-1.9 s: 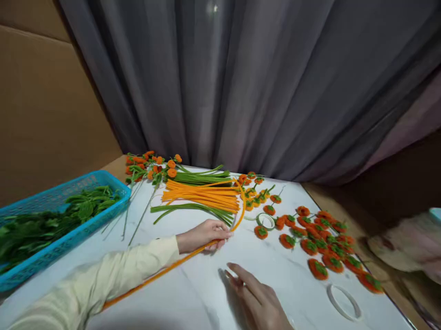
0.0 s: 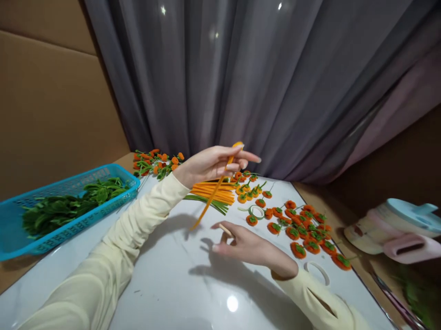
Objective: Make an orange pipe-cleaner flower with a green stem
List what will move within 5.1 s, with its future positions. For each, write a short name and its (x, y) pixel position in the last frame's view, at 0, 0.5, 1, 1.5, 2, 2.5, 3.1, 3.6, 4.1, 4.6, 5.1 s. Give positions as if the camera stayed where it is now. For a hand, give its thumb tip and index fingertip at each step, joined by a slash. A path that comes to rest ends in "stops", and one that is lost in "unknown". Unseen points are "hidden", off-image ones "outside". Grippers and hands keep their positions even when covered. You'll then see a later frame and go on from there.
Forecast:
long orange pipe cleaner: (225, 171) (215, 183) (205, 182) (203, 194) (205, 208) (204, 210) (209, 208) (205, 218) (206, 210) (208, 211) (229, 234)
wooden stick: (226, 231) (229, 212) (244, 216) (230, 257) (236, 262) (238, 262) (277, 271) (273, 278) (266, 283) (272, 264) (280, 255)
left hand: (241, 149)/(257, 161) (233, 196)/(237, 210) (218, 186)/(225, 202) (226, 209)/(216, 226) (227, 269)/(220, 262) (231, 261)/(220, 261) (225, 259)/(214, 258) (223, 237)/(211, 248) (221, 241)/(198, 246) (225, 229)/(206, 250) (228, 238)/(230, 231)
right hand: (212, 247)/(210, 231) (213, 214)/(223, 235) (242, 219)/(248, 235) (219, 283)/(231, 277) (226, 270)/(236, 285) (226, 264)/(228, 268) (232, 264)/(235, 275) (226, 260)/(224, 241) (219, 273)/(205, 255) (230, 249)/(224, 255) (238, 235)/(229, 235)

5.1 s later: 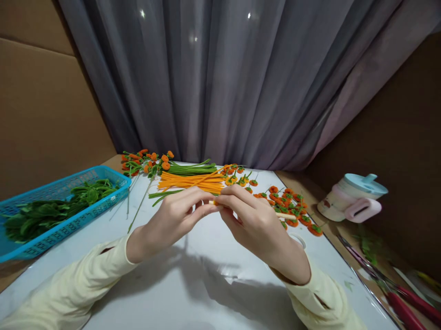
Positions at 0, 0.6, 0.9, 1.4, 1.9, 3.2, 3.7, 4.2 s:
long orange pipe cleaner: (216, 204) (216, 201) (208, 200) (202, 192) (214, 204) (207, 213) (207, 210) (204, 199)
wooden stick: (254, 210) (257, 204) (253, 179) (230, 165) hidden (251, 223) (252, 209) (245, 196)
left hand: (215, 206)/(217, 203) (214, 205)/(211, 218) (204, 193)/(207, 205) (196, 186)/(202, 183) (204, 203)/(207, 205) (195, 210)/(215, 205) (195, 210)/(217, 202) (187, 198)/(206, 195)
right hand: (222, 202)/(215, 204) (227, 199)/(217, 202) (229, 201)/(226, 200) (201, 203)/(204, 216) (239, 201)/(229, 214) (204, 211)/(208, 223) (201, 216)/(206, 229) (200, 211)/(201, 227)

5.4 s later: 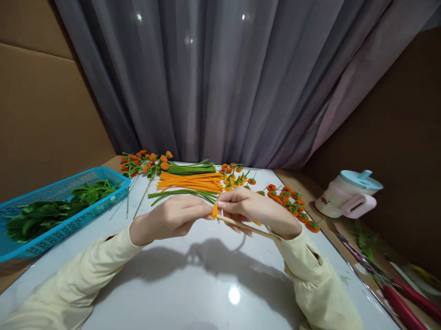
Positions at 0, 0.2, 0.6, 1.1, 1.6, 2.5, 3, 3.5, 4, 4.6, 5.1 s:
long orange pipe cleaner: (214, 211) (212, 209) (211, 201) (210, 203) (213, 204) (212, 205) (209, 200) (208, 204) (209, 201) (208, 217) (209, 205)
wooden stick: (247, 227) (244, 227) (240, 221) (228, 216) (229, 215) (222, 212) (220, 209) (218, 213) (219, 210) (227, 225) (224, 213)
left hand: (198, 210)/(213, 219) (201, 212)/(213, 214) (205, 199)/(208, 207) (206, 198)/(196, 218) (206, 204)/(197, 224) (205, 210)/(213, 210) (210, 203)/(201, 217) (207, 209)/(203, 217) (205, 200)/(198, 217) (195, 215)/(208, 221) (205, 211)/(210, 202)
right hand: (215, 207)/(219, 221) (212, 207)/(220, 220) (217, 199)/(218, 216) (226, 205)/(232, 220) (220, 195)/(225, 213) (228, 208)/(232, 211) (228, 207)/(228, 209) (226, 210)/(228, 213) (226, 204)/(229, 208) (213, 215)/(221, 231) (218, 204)/(229, 220)

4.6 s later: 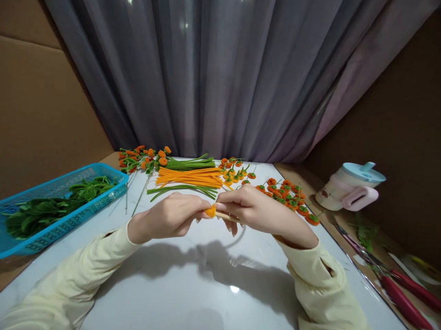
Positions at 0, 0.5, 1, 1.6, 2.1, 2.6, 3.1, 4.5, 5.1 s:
long orange pipe cleaner: (211, 211) (212, 199) (208, 204) (206, 232) (206, 210) (203, 211) (201, 221) (204, 201) (212, 205)
wooden stick: (231, 218) (228, 206) (227, 214) (238, 236) (241, 228) (249, 242) (238, 234) (219, 197) (229, 218)
left hand: (198, 209)/(211, 214) (208, 205)/(213, 195) (205, 199)/(202, 216) (199, 235)/(212, 239) (207, 213)/(203, 220) (202, 211)/(203, 221) (203, 223)/(201, 220) (205, 189)/(198, 202) (210, 203)/(202, 217)
right hand: (216, 209)/(224, 225) (221, 198)/(233, 213) (212, 204)/(217, 221) (211, 230)/(211, 245) (204, 216)/(212, 226) (205, 210)/(210, 224) (204, 219)/(207, 231) (220, 215)/(212, 223) (217, 199)/(234, 213)

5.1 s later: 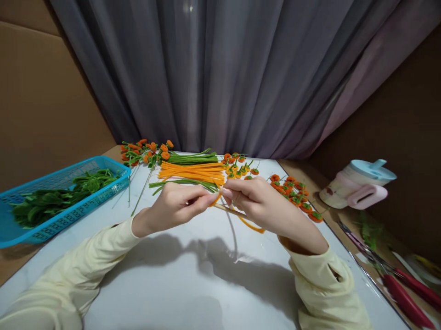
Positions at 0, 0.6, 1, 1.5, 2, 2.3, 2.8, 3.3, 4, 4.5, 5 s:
long orange pipe cleaner: (217, 199) (212, 197) (213, 192) (208, 199) (199, 178) (204, 186) (213, 195) (215, 190) (209, 187) (212, 190) (203, 170)
wooden stick: (234, 212) (258, 239) (256, 221) (249, 222) (238, 187) (218, 184) (231, 220) (243, 212) (239, 193) (240, 185) (214, 159)
left hand: (215, 197)/(207, 210) (211, 189)/(201, 208) (212, 182)/(212, 187) (202, 197)/(220, 186) (193, 171)/(205, 177) (201, 175)/(205, 181) (205, 189)/(206, 201) (213, 181)/(215, 182) (199, 175)/(211, 179) (196, 181)/(211, 179) (172, 154)/(184, 155)
right hand: (222, 193)/(240, 207) (216, 194)/(233, 209) (216, 188)/(233, 204) (207, 198)/(221, 214) (202, 184)/(203, 200) (208, 196)/(213, 207) (227, 194)/(236, 202) (224, 184)/(238, 196) (205, 183)/(202, 194) (207, 188)/(203, 202) (232, 192)/(234, 192)

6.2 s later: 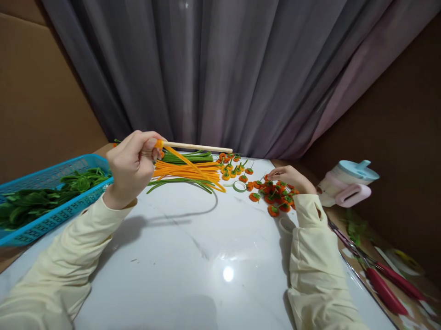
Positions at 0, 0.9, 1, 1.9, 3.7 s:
long orange pipe cleaner: (193, 166) (192, 166) (192, 166) (195, 170) (195, 196)
wooden stick: (196, 147) (195, 147) (195, 147) (198, 152) (220, 168)
left hand: (151, 139)/(164, 142) (150, 138)/(164, 141) (150, 138)/(163, 141) (157, 143)/(170, 147) (182, 150)/(180, 169)
right hand: (269, 178)/(268, 179) (272, 179)/(272, 180) (271, 181)/(272, 182) (270, 183)/(264, 182) (257, 300)/(245, 246)

